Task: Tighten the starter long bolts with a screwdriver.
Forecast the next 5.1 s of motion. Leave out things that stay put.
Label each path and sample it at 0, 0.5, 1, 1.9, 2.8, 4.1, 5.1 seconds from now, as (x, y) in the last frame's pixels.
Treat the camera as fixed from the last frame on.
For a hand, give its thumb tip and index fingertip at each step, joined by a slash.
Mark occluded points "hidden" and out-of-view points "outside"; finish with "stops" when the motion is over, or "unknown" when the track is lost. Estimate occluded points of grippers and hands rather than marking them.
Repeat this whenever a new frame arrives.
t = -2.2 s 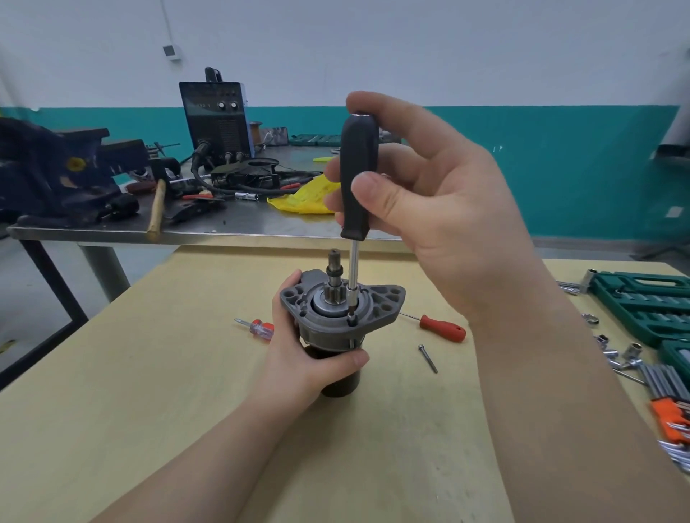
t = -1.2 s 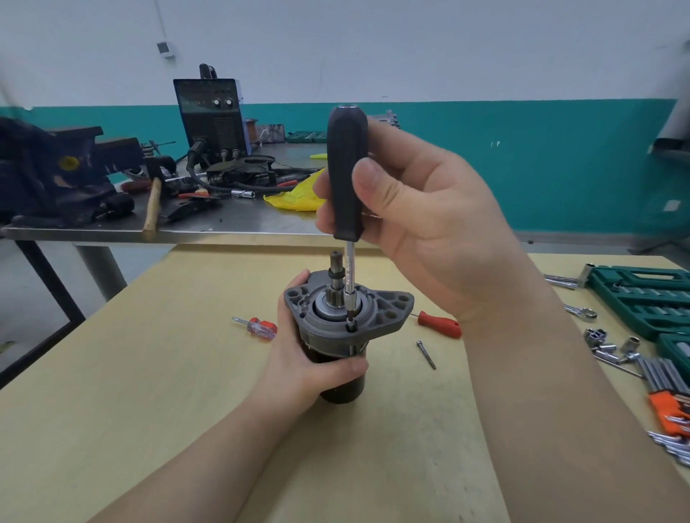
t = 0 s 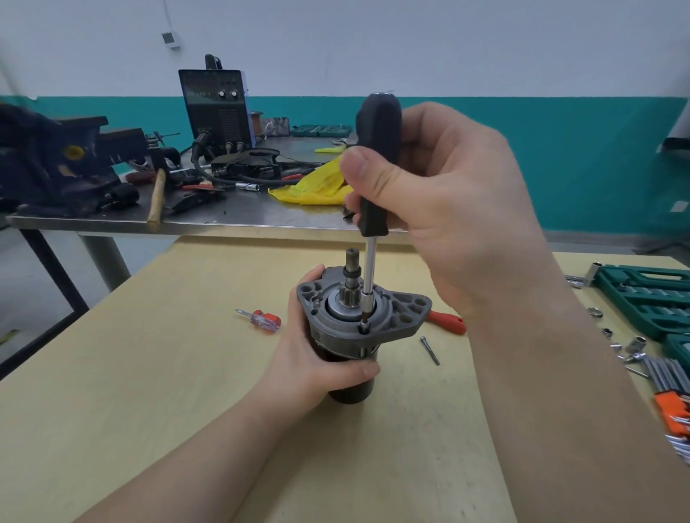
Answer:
black-handled screwdriver: (375, 196) (370, 192) (389, 198) (373, 195) (356, 197) (360, 198) (362, 199)
starter motor: (353, 330) (350, 327) (356, 330) (352, 330) (337, 319) stops
left hand: (370, 366)/(330, 270) (368, 362)/(325, 270) (376, 367)/(330, 273) (373, 365)/(325, 271) (359, 355)/(313, 267) stops
right hand: (343, 162)/(362, 154) (389, 150)/(363, 84) (351, 149)/(397, 143) (370, 175)/(368, 74) (356, 166)/(349, 85) (375, 145)/(356, 92) (351, 153)/(360, 85)

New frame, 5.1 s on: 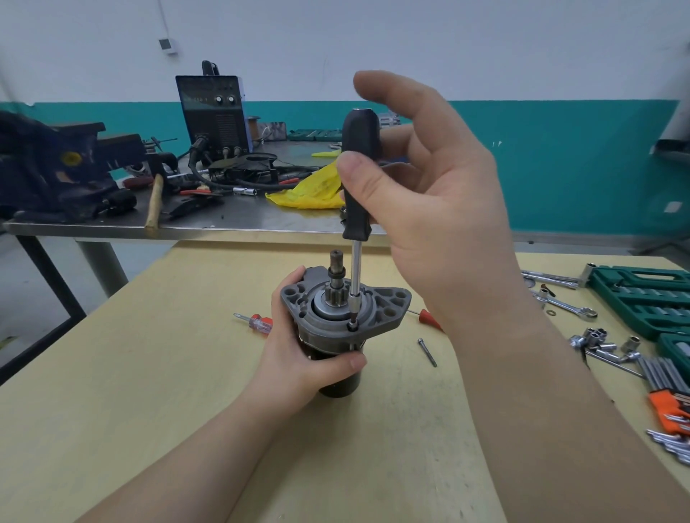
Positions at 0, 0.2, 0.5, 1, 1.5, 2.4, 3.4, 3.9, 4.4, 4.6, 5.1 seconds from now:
right hand: (346, 160)/(354, 94) (378, 148)/(355, 105) (356, 149)/(352, 96) (370, 148)/(350, 97) (352, 157)/(358, 103) (346, 165)/(350, 102) (342, 165)/(339, 100) (337, 162)/(346, 104) (365, 147)/(343, 101) (333, 161)/(341, 99) (360, 152)/(341, 99)

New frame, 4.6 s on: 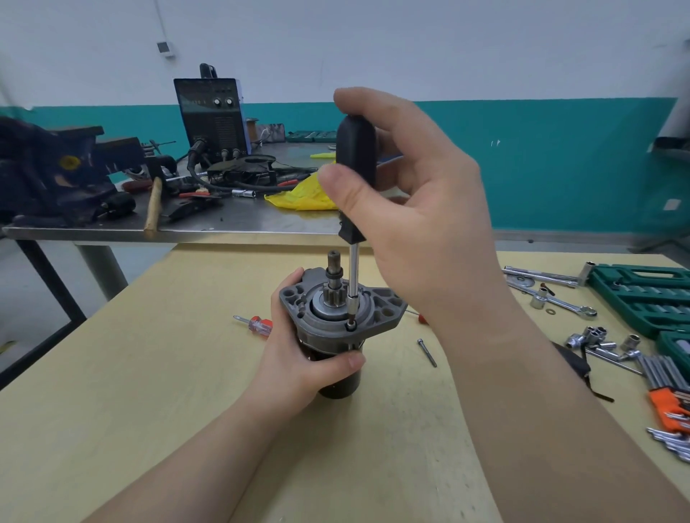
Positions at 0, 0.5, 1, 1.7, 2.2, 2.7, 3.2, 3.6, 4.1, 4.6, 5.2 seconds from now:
right hand: (329, 163)/(336, 101) (356, 153)/(336, 101) (330, 168)/(341, 104) (345, 162)/(342, 109) (333, 162)/(337, 107) (355, 153)/(334, 116) (334, 169)/(334, 109) (331, 170)/(335, 111) (342, 153)/(337, 108) (357, 161)/(344, 99) (337, 150)/(345, 96)

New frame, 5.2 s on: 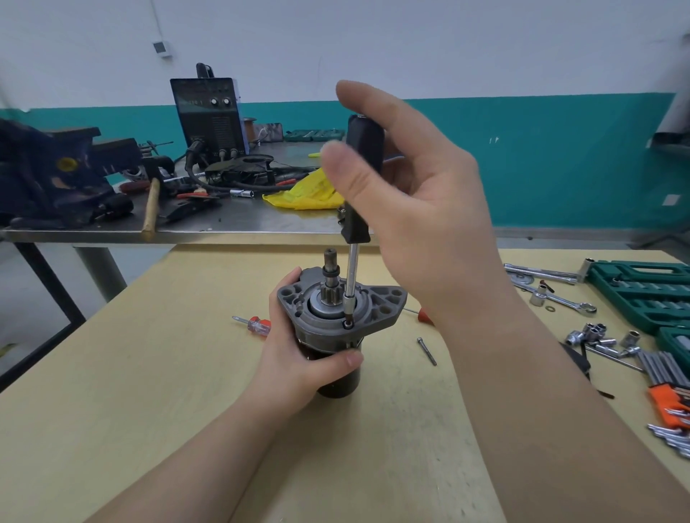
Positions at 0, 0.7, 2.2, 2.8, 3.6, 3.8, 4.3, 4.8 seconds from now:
right hand: (333, 149)/(341, 94) (336, 158)/(338, 99) (340, 152)/(338, 112) (342, 154)/(346, 110) (335, 163)/(338, 107) (361, 149)/(340, 102) (334, 161)/(344, 107) (346, 147)/(338, 105)

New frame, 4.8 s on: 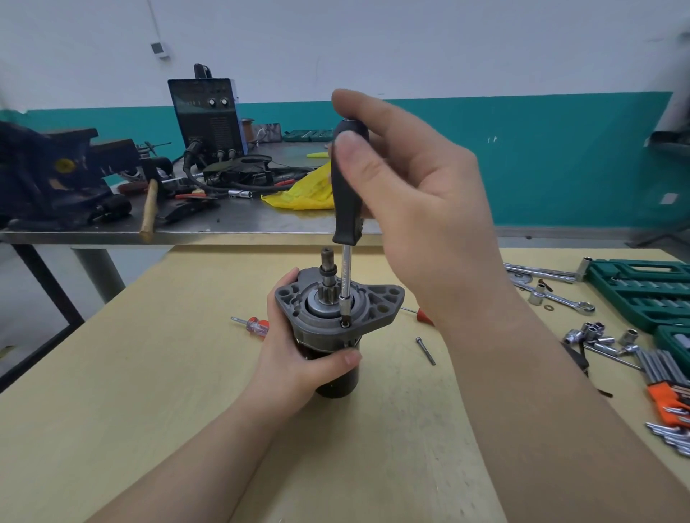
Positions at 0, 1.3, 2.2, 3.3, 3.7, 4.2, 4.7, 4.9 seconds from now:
right hand: (342, 148)/(334, 105) (326, 164)/(332, 107) (348, 147)/(330, 117) (343, 149)/(328, 106) (345, 164)/(326, 110) (336, 160)/(329, 117) (330, 163)/(331, 117) (353, 149)/(334, 112)

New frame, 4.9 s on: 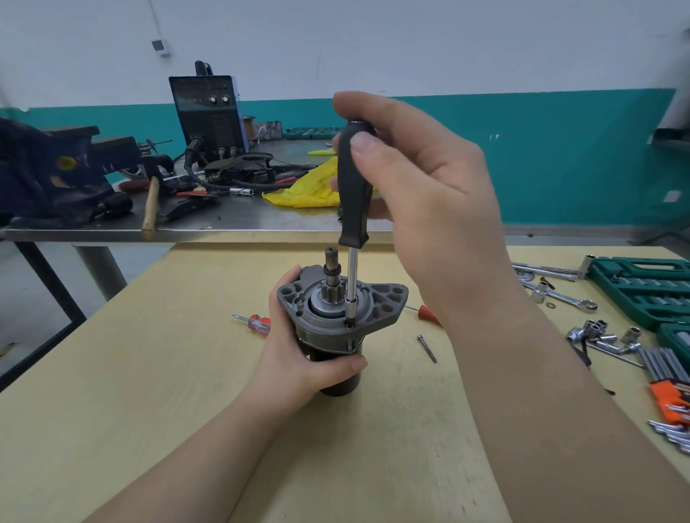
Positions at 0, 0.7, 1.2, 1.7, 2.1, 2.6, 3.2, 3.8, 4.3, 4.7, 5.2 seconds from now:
right hand: (355, 145)/(336, 108) (339, 150)/(335, 116) (354, 153)/(336, 118) (328, 160)/(334, 115) (325, 161)/(336, 121) (352, 149)/(336, 120) (334, 156)/(334, 119) (336, 157)/(334, 120) (334, 150)/(334, 119) (348, 152)/(334, 116) (348, 159)/(342, 123)

